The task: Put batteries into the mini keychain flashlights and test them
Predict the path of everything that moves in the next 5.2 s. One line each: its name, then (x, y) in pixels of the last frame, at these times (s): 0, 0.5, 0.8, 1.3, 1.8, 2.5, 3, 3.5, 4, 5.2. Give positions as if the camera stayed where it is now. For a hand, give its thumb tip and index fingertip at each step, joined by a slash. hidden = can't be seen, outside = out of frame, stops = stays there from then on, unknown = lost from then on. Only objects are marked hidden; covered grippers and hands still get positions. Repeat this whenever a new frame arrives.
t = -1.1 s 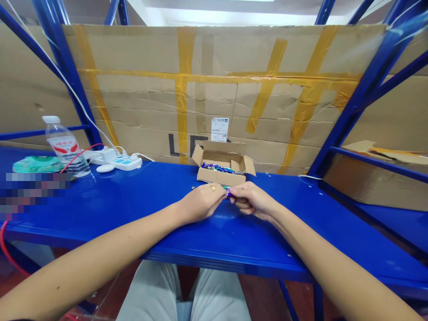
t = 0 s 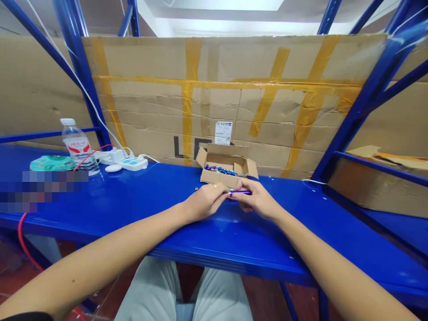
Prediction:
purple mini keychain flashlight: (239, 192) (232, 190) (231, 194) (232, 195) (234, 197) (236, 192) (233, 193) (232, 191) stops
right hand: (231, 194)/(238, 193) (231, 192)/(229, 194) (235, 194)/(232, 197) (230, 197)/(237, 201) (231, 196)/(237, 200) (232, 194)/(238, 197) (230, 193)/(238, 201) (229, 194)/(230, 194) (236, 196)/(232, 199) (230, 192)/(225, 191)

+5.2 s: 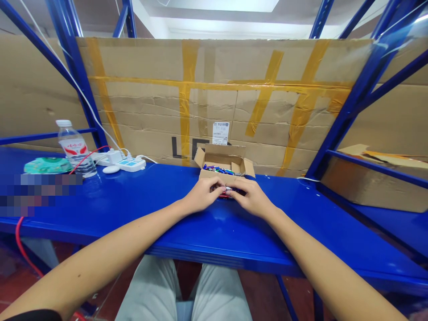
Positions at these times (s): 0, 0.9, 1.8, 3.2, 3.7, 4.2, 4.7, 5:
purple mini keychain flashlight: (228, 189) (231, 185) (227, 189) (245, 175) (245, 154) (239, 161) (233, 165) (222, 164)
left hand: (226, 188)/(225, 192) (228, 194)/(223, 199) (203, 166)/(220, 177) (208, 160)/(212, 161) (227, 173)/(228, 166) (220, 169)/(225, 168) (215, 161)/(221, 158) (207, 162)/(207, 165)
right hand: (228, 191)/(222, 190) (227, 191)/(226, 189) (227, 195)/(229, 197) (239, 173)/(247, 173) (240, 150)/(249, 151) (238, 165)/(237, 162) (234, 167)/(231, 169) (223, 166)/(219, 168)

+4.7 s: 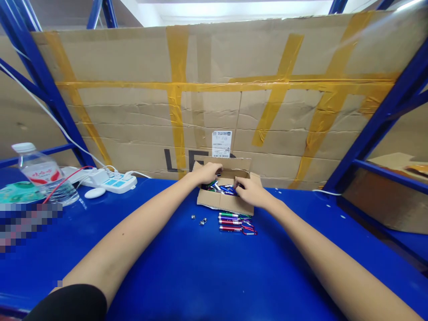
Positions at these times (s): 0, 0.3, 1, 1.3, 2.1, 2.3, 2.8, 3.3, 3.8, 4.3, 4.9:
purple mini keychain flashlight: (237, 185) (225, 183) (233, 182) (234, 183) (235, 184) (236, 185) (236, 191) (231, 178) (228, 177) stops
left hand: (215, 177)/(223, 173) (205, 181)/(206, 183) (208, 187)/(212, 188) (208, 186)/(211, 187) (213, 187)/(216, 186) (213, 182)/(216, 181) (212, 177)/(216, 178) (224, 176)/(228, 175) (225, 181)/(225, 177) (226, 176)/(224, 173) (219, 173)/(220, 173)
right hand: (239, 188)/(235, 190) (225, 186)/(221, 188) (231, 186)/(230, 188) (232, 188)/(232, 191) (234, 187)/(233, 189) (232, 188)/(234, 190) (232, 200)/(236, 198) (225, 181)/(225, 182) (227, 177)/(225, 181) (224, 176)/(224, 178) (225, 176)/(222, 178)

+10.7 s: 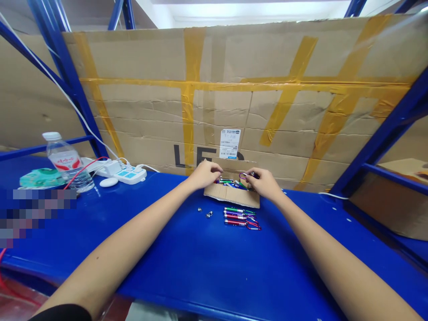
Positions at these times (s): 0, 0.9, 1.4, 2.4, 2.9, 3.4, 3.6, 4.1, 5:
purple mini keychain flashlight: (247, 174) (268, 180) (259, 183) (350, 232) (252, 212) (230, 205) (244, 200) (241, 203) (232, 208)
small open cardboard box of flashlights: (232, 185) (232, 185) (236, 185) (327, 219) (341, 233) stops
left hand: (219, 175)/(224, 174) (220, 195)/(217, 197) (233, 181)/(228, 182) (292, 207)/(296, 207) (241, 212)/(247, 204) (225, 205)/(227, 203) (223, 201)/(224, 195) (215, 192)/(214, 194) (229, 212)/(232, 206)
right hand: (247, 176)/(244, 177) (264, 179)/(265, 183) (258, 184)/(255, 187) (351, 234)/(345, 236) (250, 213)/(252, 215) (228, 209)/(229, 206) (242, 197)/(242, 198) (240, 204)/(240, 202) (228, 212)/(232, 218)

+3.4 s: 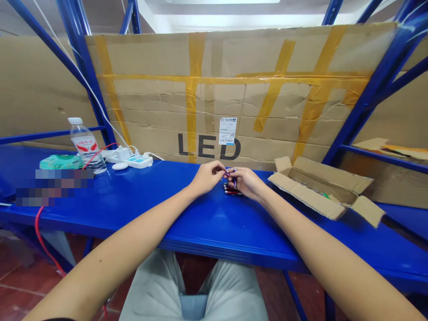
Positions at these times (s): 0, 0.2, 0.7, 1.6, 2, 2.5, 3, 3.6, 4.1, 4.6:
purple mini keychain flashlight: (230, 172) (241, 168) (239, 170) (231, 175) (233, 178) (232, 178) (238, 175) (229, 176) (235, 172) (243, 167)
left hand: (225, 172)/(227, 171) (224, 169)/(224, 164) (217, 164)/(216, 165) (229, 179)/(231, 174) (231, 181)/(234, 182) (229, 180)/(229, 185) (224, 173)/(225, 180) (225, 169)/(224, 180) (226, 171)/(228, 177) (214, 156)/(224, 162)
right hand: (228, 174)/(229, 173) (239, 165)/(240, 167) (238, 170)/(238, 170) (228, 176)/(231, 182) (235, 176)/(236, 182) (233, 177)/(234, 182) (233, 176)/(236, 181) (230, 180)/(230, 185) (234, 175)/(233, 170) (237, 169)/(237, 174)

